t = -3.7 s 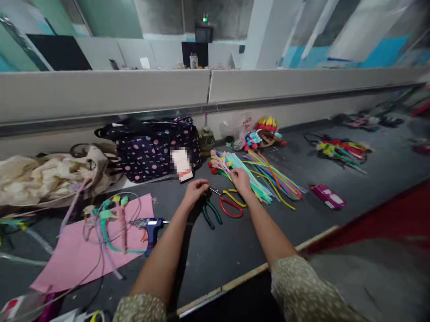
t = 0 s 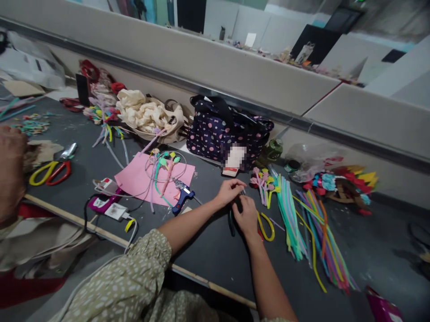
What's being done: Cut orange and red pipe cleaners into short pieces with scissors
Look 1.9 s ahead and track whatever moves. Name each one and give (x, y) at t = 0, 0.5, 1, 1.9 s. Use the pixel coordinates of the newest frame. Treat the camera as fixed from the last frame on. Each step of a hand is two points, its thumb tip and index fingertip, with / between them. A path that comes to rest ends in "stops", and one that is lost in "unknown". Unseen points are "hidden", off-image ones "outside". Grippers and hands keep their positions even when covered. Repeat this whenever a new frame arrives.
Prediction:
thin wire headband: (132, 192) hidden hidden (117, 195)
right hand: (235, 203)/(236, 197) (154, 190)/(155, 178) (118, 190)/(100, 183) (110, 189)/(104, 188)

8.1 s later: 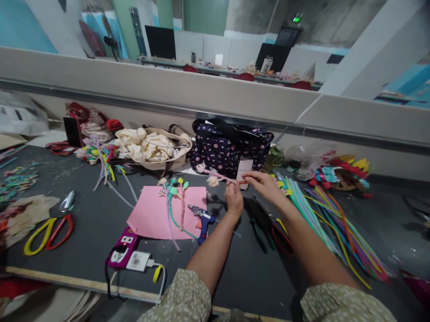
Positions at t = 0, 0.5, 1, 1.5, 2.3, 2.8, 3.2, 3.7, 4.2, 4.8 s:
lilac pipe cleaner flower stem: (218, 176) (268, 182) (312, 202) (305, 204) (304, 206) (298, 206) (298, 206) (294, 212) (293, 213) (285, 211)
left hand: (236, 183)/(241, 184) (268, 207)/(269, 208) (288, 224)/(282, 222) (286, 224)/(280, 225) (292, 225)/(285, 228) (297, 228)/(286, 230) (297, 224)/(285, 222) (295, 225)/(285, 225) (294, 220)/(283, 220) (288, 213)/(282, 215)
right hand: (246, 179)/(240, 179) (270, 200)/(267, 196) (294, 215)/(294, 215) (288, 217)/(287, 216) (296, 216)/(294, 215) (293, 217)/(293, 215) (292, 215)/(289, 213) (291, 215)/(289, 216) (292, 215)/(290, 219) (286, 214)/(284, 218)

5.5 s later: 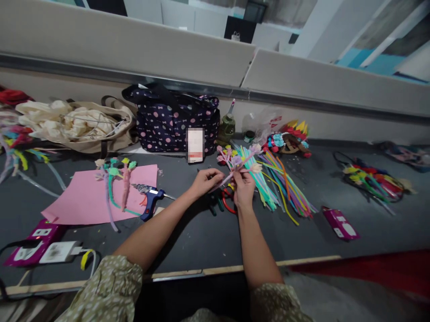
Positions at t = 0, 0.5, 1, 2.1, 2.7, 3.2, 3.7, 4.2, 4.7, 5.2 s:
red and yellow scissors: (229, 199) (229, 199) (229, 199) (229, 199) (229, 199) (229, 199) (229, 199) (230, 194) (229, 212) (231, 213)
lilac pipe cleaner flower stem: (236, 168) (247, 163) (234, 156) (231, 158) (243, 145) (229, 155) stops
pink pipe cleaner flower stem: (225, 158) (225, 158) (225, 158) (226, 156) (239, 144) (225, 154) stops
left hand: (224, 176)/(225, 178) (218, 172)/(218, 177) (217, 174)/(218, 177) (217, 175)/(218, 178) (217, 175)/(218, 178) (218, 177)/(218, 180) (209, 166)/(211, 171) (194, 156)/(198, 158) (211, 177)/(211, 180) (218, 181)/(219, 184)
right hand: (234, 171)/(233, 172) (246, 163)/(244, 169) (235, 158)/(237, 159) (229, 169)/(234, 169) (243, 157)/(243, 160) (230, 166)/(233, 167) (236, 167)/(237, 168) (234, 202)/(232, 193) (233, 224)/(235, 211) (265, 207)/(265, 200)

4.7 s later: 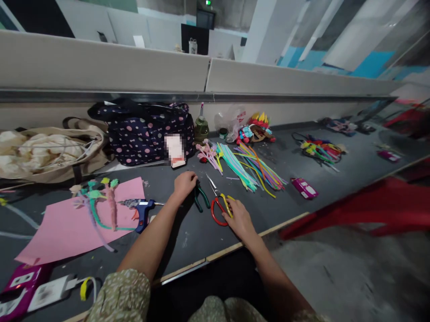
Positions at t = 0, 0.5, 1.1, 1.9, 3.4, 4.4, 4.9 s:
bundle of multicolored pipe cleaners: (259, 167) (259, 167) (259, 167) (257, 163) (253, 160) (270, 175) (262, 176)
left hand: (197, 177)/(197, 180) (203, 179)/(205, 181) (196, 171)/(197, 174) (195, 172)/(196, 173) (194, 170)/(196, 173) (215, 175)/(213, 178) (222, 175)/(220, 179)
right hand: (225, 213)/(224, 202) (247, 191)/(246, 185) (254, 178)/(256, 174) (258, 167)/(262, 162) (245, 149)/(248, 150) (247, 160)/(244, 161) (242, 170)/(237, 172)

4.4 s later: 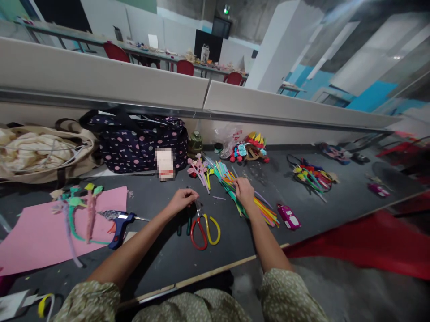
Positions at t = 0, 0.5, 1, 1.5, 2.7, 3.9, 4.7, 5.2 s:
bundle of multicolored pipe cleaners: (256, 201) (247, 201) (243, 203) (242, 203) (254, 202) (255, 196) (247, 199) (241, 200)
orange pipe cleaners: hidden hidden (225, 200) (224, 201) (203, 182) (196, 223) (194, 230) (197, 243)
left hand: (199, 197)/(198, 199) (207, 197)/(205, 200) (209, 200)/(208, 202) unknown
right hand: (235, 183)/(232, 183) (228, 193)/(223, 193) (221, 203)/(217, 202) (222, 204)/(219, 200) (237, 194)/(235, 186) (239, 186)/(239, 179) (239, 202)/(236, 198) (235, 205)/(231, 203)

